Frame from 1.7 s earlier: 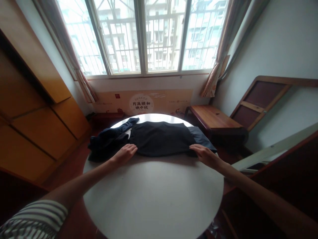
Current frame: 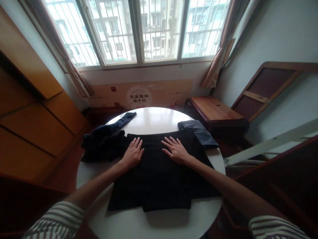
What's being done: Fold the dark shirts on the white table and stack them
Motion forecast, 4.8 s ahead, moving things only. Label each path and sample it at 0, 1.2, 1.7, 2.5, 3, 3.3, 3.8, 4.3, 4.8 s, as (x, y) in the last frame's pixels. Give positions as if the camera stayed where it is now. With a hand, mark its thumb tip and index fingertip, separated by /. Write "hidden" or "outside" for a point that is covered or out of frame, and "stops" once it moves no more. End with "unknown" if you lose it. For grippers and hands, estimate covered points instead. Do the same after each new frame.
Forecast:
black shirt: (161, 171) (183, 161) (188, 158) (187, 166) (190, 169) (190, 169) (190, 169) (189, 164) (156, 148)
left hand: (143, 150)/(144, 142) (211, 163)/(193, 141) (202, 175)/(211, 170) (182, 128)/(184, 127) (188, 145)/(193, 142) (205, 203)/(203, 180) (184, 175)/(185, 180) (162, 135)/(161, 134) (139, 126)/(138, 122)
right hand: (164, 150)/(161, 142) (181, 135)/(178, 130) (188, 141)/(189, 138) (206, 174)/(199, 164) (218, 168)/(215, 162) (168, 154)/(163, 146) (170, 147)/(167, 141) (177, 208)/(168, 188) (138, 186)/(135, 170)

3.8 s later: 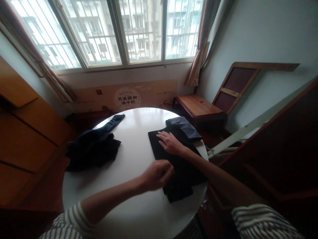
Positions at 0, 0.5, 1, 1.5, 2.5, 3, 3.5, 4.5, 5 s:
black shirt: (178, 161) (178, 158) (146, 147) (147, 149) (146, 149) (138, 141) (144, 140) stops
left hand: (172, 168)/(174, 172) (152, 134)/(151, 133) (128, 127)/(126, 123) (133, 144)/(123, 137) (135, 146)/(132, 138) (119, 143)/(113, 128) unknown
right hand: (159, 143)/(155, 138) (169, 199)/(160, 183) (130, 185)/(126, 170) (155, 135)/(158, 135) (152, 140)/(153, 132) (156, 131)/(157, 120) (152, 131)/(155, 126) (148, 133)/(149, 128) (152, 135)/(154, 131)

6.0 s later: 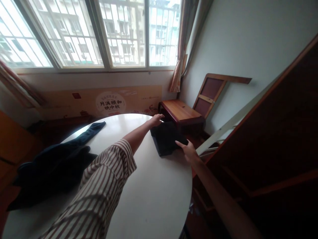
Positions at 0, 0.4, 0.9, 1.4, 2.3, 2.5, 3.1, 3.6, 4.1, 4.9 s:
black polo shirt: (55, 176) (55, 176) (55, 176) (72, 171) (120, 162) (116, 163) (119, 156) (117, 158) (117, 158) (101, 193)
left hand: (164, 123)/(166, 119) (177, 146)/(173, 136) (153, 162)/(157, 157) (84, 150)/(86, 149) (107, 150)/(108, 145) (102, 154)/(107, 142) (99, 151)/(104, 149) (85, 148)/(89, 153) (97, 151)/(99, 148) (60, 173)/(66, 169)
right hand: (177, 140)/(180, 137) (161, 130)/(158, 126) (145, 129)/(144, 128) (128, 156)/(126, 156) (131, 144)/(125, 149) (127, 153)/(125, 149) (138, 134)/(135, 138) (133, 147)/(136, 143) (136, 139)/(138, 143) (149, 158)/(147, 152)

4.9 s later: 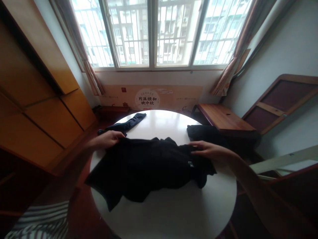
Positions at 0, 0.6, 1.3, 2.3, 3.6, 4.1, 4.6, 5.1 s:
black polo shirt: (152, 166) (161, 149) (158, 142) (156, 157) (159, 145) (160, 143) (163, 148) (163, 161)
left hand: (125, 142)/(126, 141) (137, 129)/(139, 125) (135, 136)/(138, 135) (135, 118)/(139, 115) (157, 162)/(159, 162) (137, 146)/(135, 146) (131, 142)/(131, 138) (130, 165)/(123, 147)
right hand: (191, 155)/(188, 148) (192, 132)/(188, 129) (190, 142)/(187, 144) (187, 136)/(183, 136) (163, 157)/(166, 161) (189, 145)/(189, 151) (194, 153)/(192, 145) (201, 191)/(203, 160)

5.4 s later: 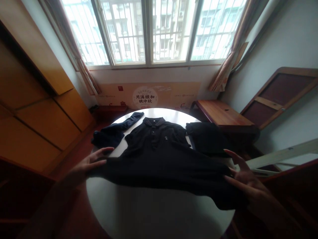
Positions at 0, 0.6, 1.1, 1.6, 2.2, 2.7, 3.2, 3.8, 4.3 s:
black polo shirt: (161, 163) (160, 174) (156, 164) (156, 162) (158, 165) (157, 162) (159, 163) (159, 163) (158, 160)
left hand: (109, 162)/(113, 150) (152, 139)/(150, 133) (145, 123)/(147, 122) (135, 126)/(133, 126) (117, 107)/(117, 108) (154, 131)/(150, 126) (154, 130)/(150, 125) unknown
right hand: (223, 173)/(223, 150) (159, 142)/(157, 137) unknown

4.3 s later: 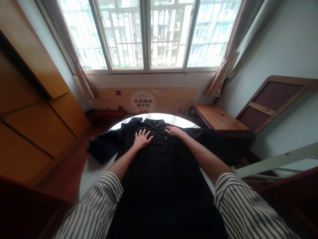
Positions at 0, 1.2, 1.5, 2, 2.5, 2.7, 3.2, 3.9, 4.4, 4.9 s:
black polo shirt: (160, 171) (160, 171) (160, 171) (155, 174) (155, 176) (157, 179) (159, 173) (159, 171) (156, 169) (156, 169)
left hand: (153, 137)/(150, 132) (149, 130)/(148, 126) (154, 149)/(156, 147) outside/(125, 225) outside (103, 235)/outside (161, 155)/(160, 148) stops
right hand: (165, 130)/(166, 127) (158, 173)/(154, 162) outside/(185, 207) (225, 229)/(208, 218) outside/(211, 232) (221, 200)/(212, 194) (187, 130)/(197, 127) (172, 121)/(172, 121) (167, 128)/(169, 124) (160, 132)/(163, 127)

